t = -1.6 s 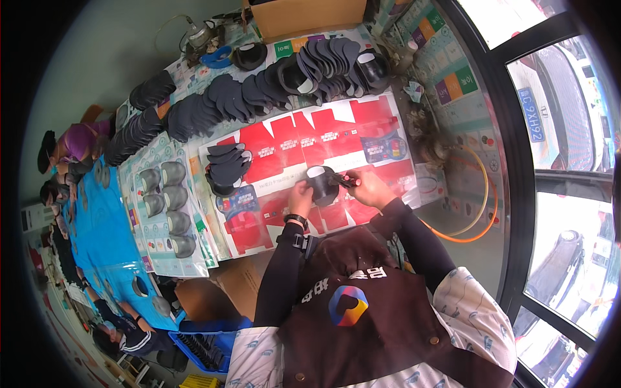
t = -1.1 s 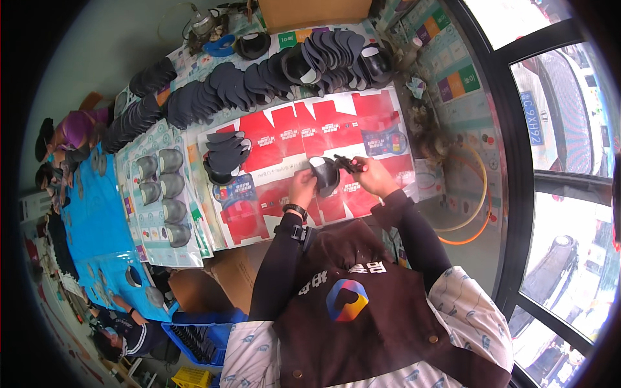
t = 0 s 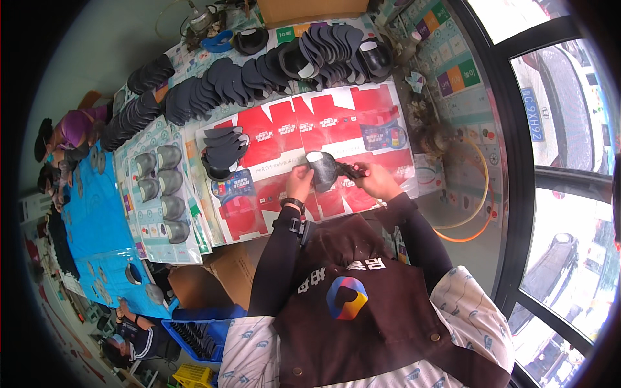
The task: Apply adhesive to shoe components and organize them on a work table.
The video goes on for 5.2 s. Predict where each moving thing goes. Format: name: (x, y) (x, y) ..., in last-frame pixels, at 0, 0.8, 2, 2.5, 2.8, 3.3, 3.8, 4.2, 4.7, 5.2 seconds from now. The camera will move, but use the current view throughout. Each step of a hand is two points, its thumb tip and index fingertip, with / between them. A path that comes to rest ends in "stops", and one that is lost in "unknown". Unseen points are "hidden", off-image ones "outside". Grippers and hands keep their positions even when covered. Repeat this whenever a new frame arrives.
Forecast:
black glue spray gun: (353, 172) (350, 183) (338, 164) (337, 176) (337, 176) (376, 160) (362, 168) (345, 185) (356, 203) (388, 191)
black shoe toe cap: (322, 170) (322, 170) (321, 170) (321, 170) (321, 170) (316, 172) (145, 220) (150, 213) stops
black shoe toe cap: hidden hidden hidden hidden hidden hidden hidden hidden (215, 164) (241, 197)
left hand: (311, 170)/(306, 168) (315, 172)/(304, 167) (273, 189)/(273, 186) (277, 182)/(276, 181) (287, 175)/(286, 177) (308, 170)/(303, 173) (149, 234)/(148, 236) (170, 218)/(168, 222) (216, 166)/(202, 153) (238, 203)/(235, 191)
right hand: (354, 176)/(355, 172) (357, 188)/(353, 183) (341, 170)/(336, 170) (339, 182)/(336, 175) (337, 177)/(335, 175) (382, 173)/(375, 163) (371, 185)/(362, 175) (350, 204)/(339, 184) (361, 223)/(355, 206) (390, 207)/(383, 191)

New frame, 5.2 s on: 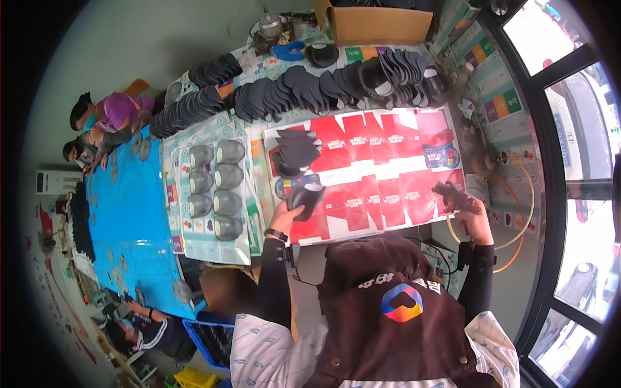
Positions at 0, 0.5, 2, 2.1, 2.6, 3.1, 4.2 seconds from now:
black glue spray gun: (455, 199) (469, 181) (418, 181) stops
black shoe toe cap: (306, 201) (410, 182) (389, 184) (389, 184) (392, 183) stops
left hand: (303, 206)/(299, 195) (385, 202)/(383, 188) (369, 184)/(364, 183) (369, 185)/(364, 184) (372, 183)/(368, 181) (370, 182)/(367, 181) (379, 183)/(371, 181)
right hand: (456, 214)/(451, 199) (475, 194)/(467, 184) (421, 184)/(417, 181) (421, 180)/(416, 177) (420, 178)/(417, 178) (419, 185)/(414, 176) (429, 183)/(425, 182)

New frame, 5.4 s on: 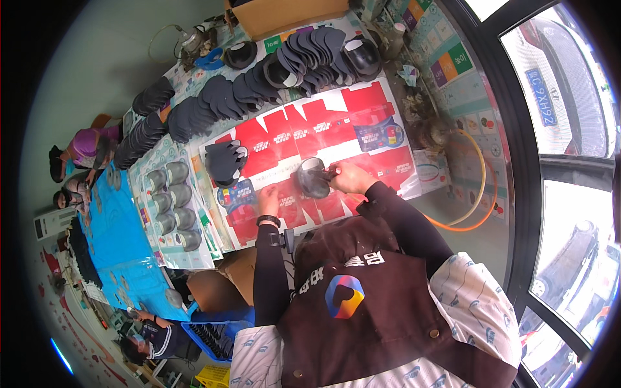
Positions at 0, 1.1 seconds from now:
black glue spray gun: (329, 174) (379, 160)
left hand: (276, 185)/(276, 185) (303, 177)/(297, 181)
right hand: (334, 183)/(333, 179) (381, 171)/(373, 161)

